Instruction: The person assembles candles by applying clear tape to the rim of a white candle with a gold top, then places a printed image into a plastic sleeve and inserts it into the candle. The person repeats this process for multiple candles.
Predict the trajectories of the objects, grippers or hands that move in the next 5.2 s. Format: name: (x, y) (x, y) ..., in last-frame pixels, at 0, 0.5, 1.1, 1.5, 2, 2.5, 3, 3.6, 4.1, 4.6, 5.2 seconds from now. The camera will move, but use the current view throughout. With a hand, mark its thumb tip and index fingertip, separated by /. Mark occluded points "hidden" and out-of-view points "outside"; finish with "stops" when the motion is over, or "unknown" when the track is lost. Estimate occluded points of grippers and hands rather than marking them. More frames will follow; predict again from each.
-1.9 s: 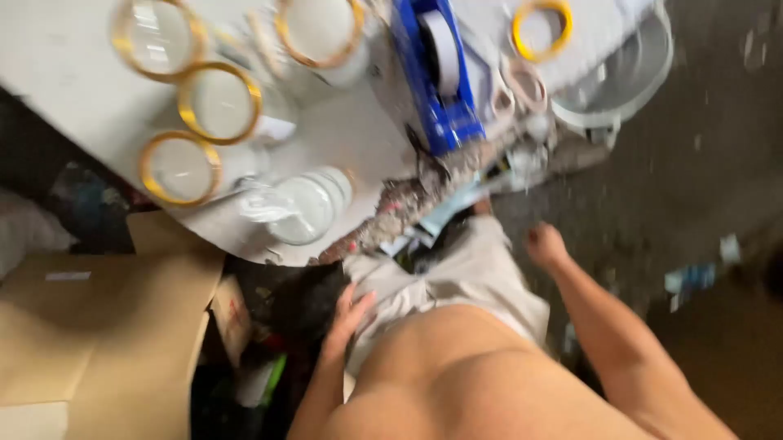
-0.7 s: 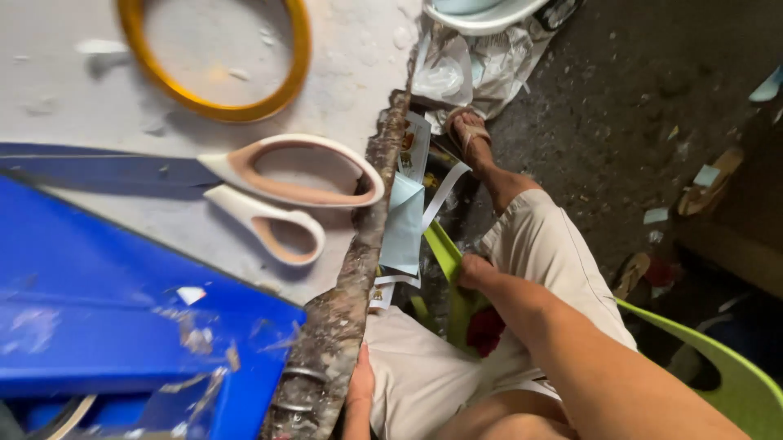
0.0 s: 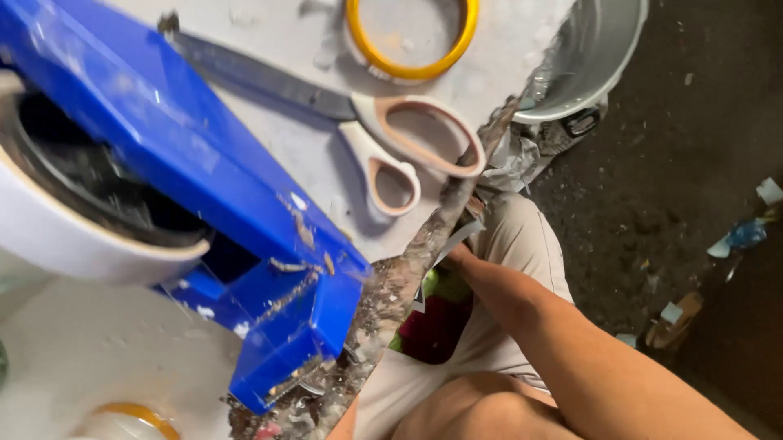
white glass candle with gold rim and picture: (122, 427) (122, 427) (122, 427) outside outside outside outside outside outside outside outside
scissors with white and pink handles: (355, 122) (355, 122) (355, 122) (313, 119) (415, 358) outside outside hidden (354, 235) outside outside
green plastic chair: (445, 291) (405, 304) (410, 310) stops
left hand: (399, 313)/(396, 314) (391, 375)/(369, 374) outside outside unknown
right hand: (433, 253)/(438, 260) (439, 254)/(442, 244) (452, 429)/(438, 417) (362, 225)/(349, 168) outside outside outside unknown

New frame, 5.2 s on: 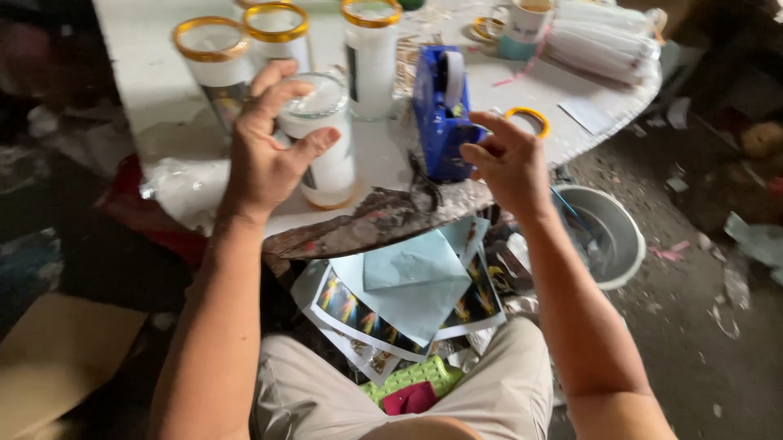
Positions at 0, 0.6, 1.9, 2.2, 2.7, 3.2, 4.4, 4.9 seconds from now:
white glass candle with gold rim and picture: (321, 141) (317, 148) (313, 137) (315, 139) (321, 141) (305, 98) (327, 140) (324, 139)
strip of clear tape: (471, 134) (432, 84) (298, 73) (287, 76) hidden hidden hidden hidden
left hand: (333, 132)/(313, 94) (299, 120)/(316, 98) (325, 131)/(267, 69) (344, 138)/(234, 36) (342, 151)/(283, 80) (308, 186)/(211, 160) (365, 141)/(266, 90) (355, 139)/(261, 80)
right hand: (465, 149)/(469, 116) (438, 106)/(436, 58) (297, 71)/(299, 45) (290, 70)/(270, 74) (308, 48)/(311, 34) (355, 26)/(356, 49) (386, 57)/(385, 96) (360, 103)/(368, 128)

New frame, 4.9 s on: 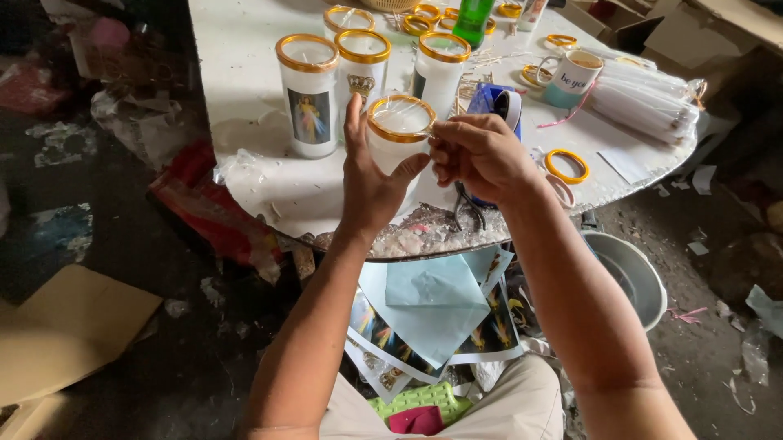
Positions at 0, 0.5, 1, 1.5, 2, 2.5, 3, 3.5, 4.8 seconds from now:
strip of clear tape: hidden hidden hidden hidden hidden (521, 171) (519, 157) (432, 144) (438, 150)
left hand: (426, 153)/(353, 92) (427, 152)/(353, 93) (423, 155)/(354, 89) (424, 128)/(359, 80) (424, 140)/(366, 86) (424, 142)/(372, 87) (426, 142)/(372, 87) (422, 145)/(358, 89) (426, 146)/(361, 89)
right hand: (435, 123)/(437, 145) (432, 122)/(433, 144) (430, 138)/(429, 155) (422, 140)/(432, 168) (511, 135)/(516, 138) (518, 188)/(524, 163) (530, 187)/(516, 160) (445, 169)/(432, 138) (449, 157)/(458, 148)

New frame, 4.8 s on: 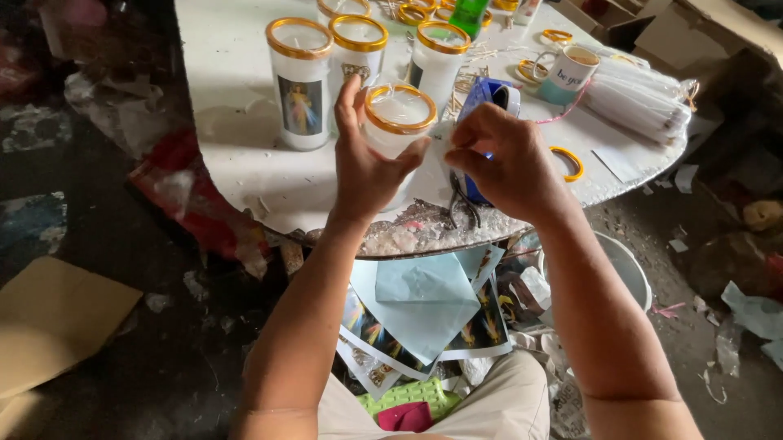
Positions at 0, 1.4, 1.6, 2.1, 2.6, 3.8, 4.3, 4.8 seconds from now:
white glass candle with gold rim and picture: (395, 139) (403, 156) (404, 158) (406, 160) (402, 160) (398, 159) (408, 154) (413, 152)
strip of clear tape: (437, 147) (432, 106) (445, 111) (438, 114) (431, 100) (438, 118) (443, 137) (443, 142)
left hand: (424, 141)/(356, 79) (426, 157)/(386, 60) (422, 163)/(423, 69) (423, 158)/(414, 71) (420, 159)/(421, 74) (414, 163)/(418, 79) (420, 159)/(419, 68) (447, 154)/(357, 75)
right hand: (448, 154)/(457, 145) (431, 103)/(443, 137) (449, 108)/(455, 126) (437, 110)/(467, 126) (446, 129)/(428, 94) (440, 117)/(449, 136) (450, 129)/(458, 155) (448, 138)/(444, 161)

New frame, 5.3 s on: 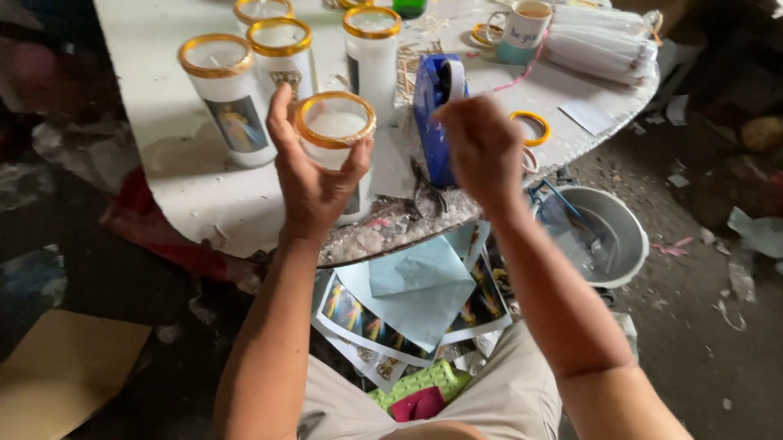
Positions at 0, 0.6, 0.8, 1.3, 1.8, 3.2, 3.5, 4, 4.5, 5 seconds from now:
strip of clear tape: hidden (478, 139) (469, 141) (454, 130) (313, 130) (375, 125) hidden hidden hidden hidden
left hand: (369, 139)/(281, 84) (363, 150)/(290, 92) (365, 148)/(291, 92) (363, 148)/(282, 96) (361, 153)/(276, 95) (364, 150)/(284, 89) (344, 168)/(297, 84) (358, 182)/(285, 93) (383, 162)/(274, 100) (494, 207)/(486, 182)
right hand: (444, 106)/(441, 112) (478, 151)/(486, 137) (472, 165)/(467, 131) (475, 167)/(458, 129) (340, 154)/(303, 123) (372, 132)/(394, 110) (366, 146)/(360, 77) (388, 138)/(382, 116) (394, 142)/(381, 119) (463, 116)/(475, 92)

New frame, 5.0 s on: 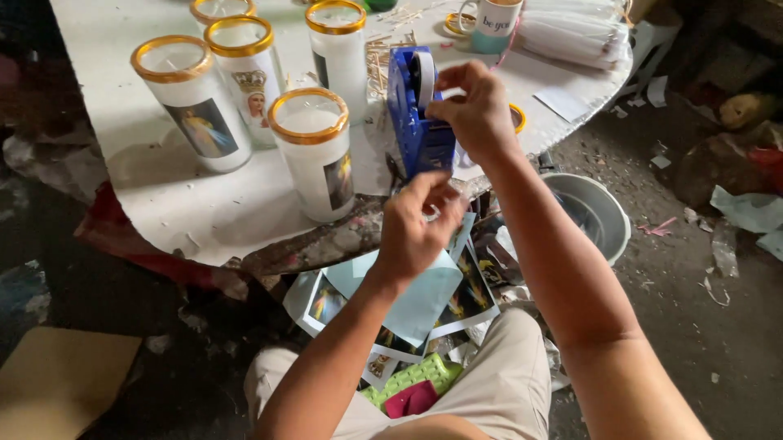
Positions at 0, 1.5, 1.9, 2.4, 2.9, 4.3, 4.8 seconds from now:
white glass candle with gold rim and picture: (316, 156) (316, 156) (316, 155) (316, 152) (309, 151) (309, 176) (293, 180)
strip of clear tape: (431, 103) (381, 203) (376, 162) (387, 194) (378, 144) (341, 125) (328, 121)
left hand: (463, 200)/(455, 176) (266, 170)/(279, 170) (280, 125)/(274, 110) (328, 169)/(251, 92) (340, 150)/(267, 89) (327, 178)/(330, 113) (274, 202)/(219, 52)
right hand: (431, 110)/(440, 85) (483, 226)/(493, 207) (451, 182)/(449, 177) (435, 215)/(430, 207) (416, 134)/(420, 135) (345, 125)/(354, 104) (331, 119)/(320, 90)

